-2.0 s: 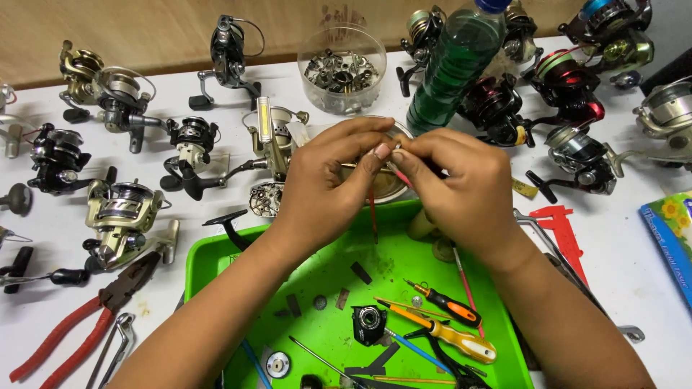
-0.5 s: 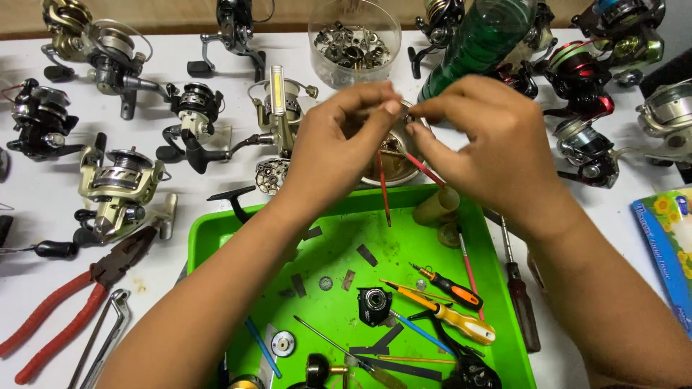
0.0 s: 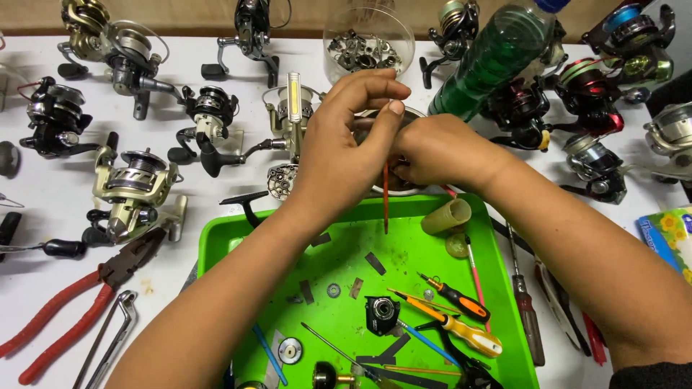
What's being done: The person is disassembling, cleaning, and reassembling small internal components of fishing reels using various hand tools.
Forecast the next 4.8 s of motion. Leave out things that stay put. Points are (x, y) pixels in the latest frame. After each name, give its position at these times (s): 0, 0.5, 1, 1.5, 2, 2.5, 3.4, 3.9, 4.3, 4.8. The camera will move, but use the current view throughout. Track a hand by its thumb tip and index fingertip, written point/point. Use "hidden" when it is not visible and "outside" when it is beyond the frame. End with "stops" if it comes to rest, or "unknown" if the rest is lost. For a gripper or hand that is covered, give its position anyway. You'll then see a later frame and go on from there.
small metal ball bearing: (420, 123) (414, 118) (408, 112) (408, 118) (407, 116) (411, 117) (416, 111) (417, 107) (415, 107) (411, 109)
left hand: (392, 109)/(406, 98) (391, 109)/(405, 96) (400, 111)/(408, 114) (405, 120)/(405, 124) (408, 119)/(409, 119) (408, 117)/(412, 121) (409, 115)/(415, 116) stops
right hand: (405, 167)/(397, 163) (405, 168)/(395, 162) (421, 116)/(418, 110) (417, 120)/(418, 116) (414, 119)/(414, 115) (414, 120)/(418, 121) (418, 114)/(423, 114) (417, 112)/(421, 112) (413, 112)/(418, 112) (412, 113)/(415, 113)

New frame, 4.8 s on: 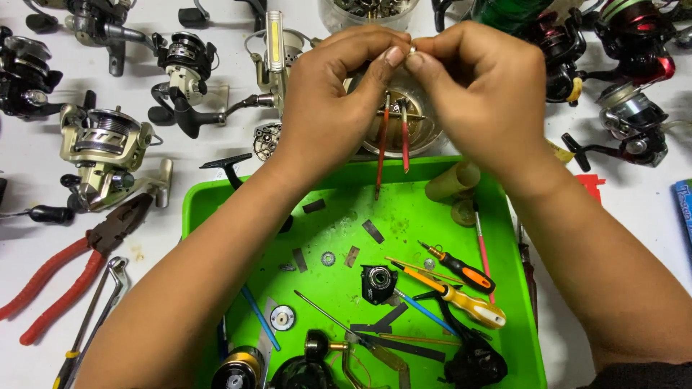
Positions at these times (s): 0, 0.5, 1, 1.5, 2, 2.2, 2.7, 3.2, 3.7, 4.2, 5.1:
small metal ball bearing: (412, 50) (409, 49) (409, 45) (405, 43) (405, 45) (405, 43) (409, 42) (400, 153) (393, 234) stops
left hand: (400, 50)/(410, 52) (398, 50)/(409, 49) (395, 49)/(408, 49) (393, 45)/(404, 45) (395, 45)/(404, 34) (395, 44)/(405, 34) (395, 46)/(406, 40) (396, 47)/(404, 38) (391, 52)/(400, 43) (393, 57)/(404, 41) (399, 67)/(411, 52)
right hand: (411, 54)/(416, 54) (408, 51)/(415, 55) (410, 47)/(412, 48) (402, 45)/(405, 47) (404, 44)/(408, 53) (408, 45)/(411, 51) (408, 46)/(410, 47) (424, 216)/(422, 205) (411, 246)/(408, 218) (396, 237)/(394, 227) (403, 239)/(400, 225)

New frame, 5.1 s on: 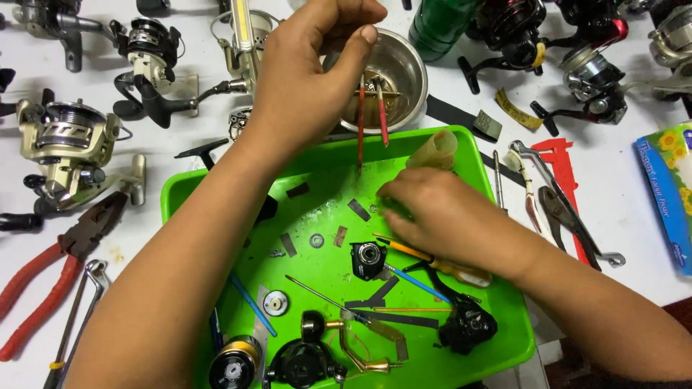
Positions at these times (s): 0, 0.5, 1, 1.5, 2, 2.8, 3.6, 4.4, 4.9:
small metal ball bearing: (374, 209) (374, 209) (374, 209) (374, 209) (374, 209) (374, 209) (374, 209) (376, 204) (395, 159)
left hand: (367, 30)/(378, 14) (364, 29)/(378, 14) (363, 30)/(379, 12) (368, 37)/(383, 23) (369, 38)/(382, 22) (372, 47)/(385, 31) (374, 49)/(387, 30) (371, 49)/(383, 30) (374, 38)/(384, 27)
right hand: (386, 211)/(382, 198) (384, 198)/(387, 187) (398, 205)/(395, 182) (377, 209)/(388, 206) (396, 206)/(408, 201) (392, 203)/(388, 189) (483, 128)/(484, 101) (380, 211)/(394, 210) (399, 164)/(402, 155)

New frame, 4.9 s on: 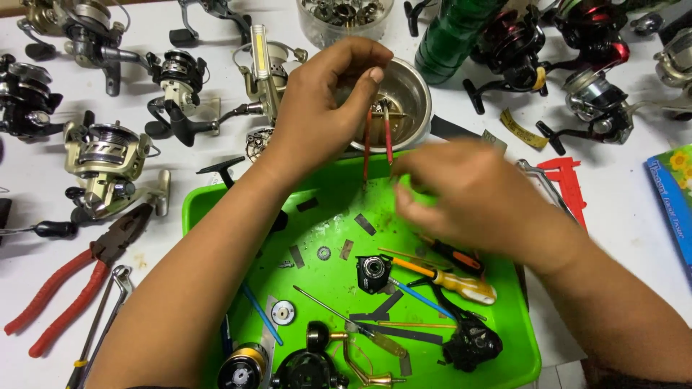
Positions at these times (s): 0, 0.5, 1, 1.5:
small metal ball bearing: (396, 180) (402, 69) (398, 60) (403, 54)
left hand: (376, 73)/(386, 64) (393, 71)/(399, 71) (390, 67)/(395, 65) (389, 66)/(398, 59)
right hand: (401, 184)/(404, 176) (408, 71)/(413, 68) (408, 63)/(407, 59) (410, 59)/(408, 51)

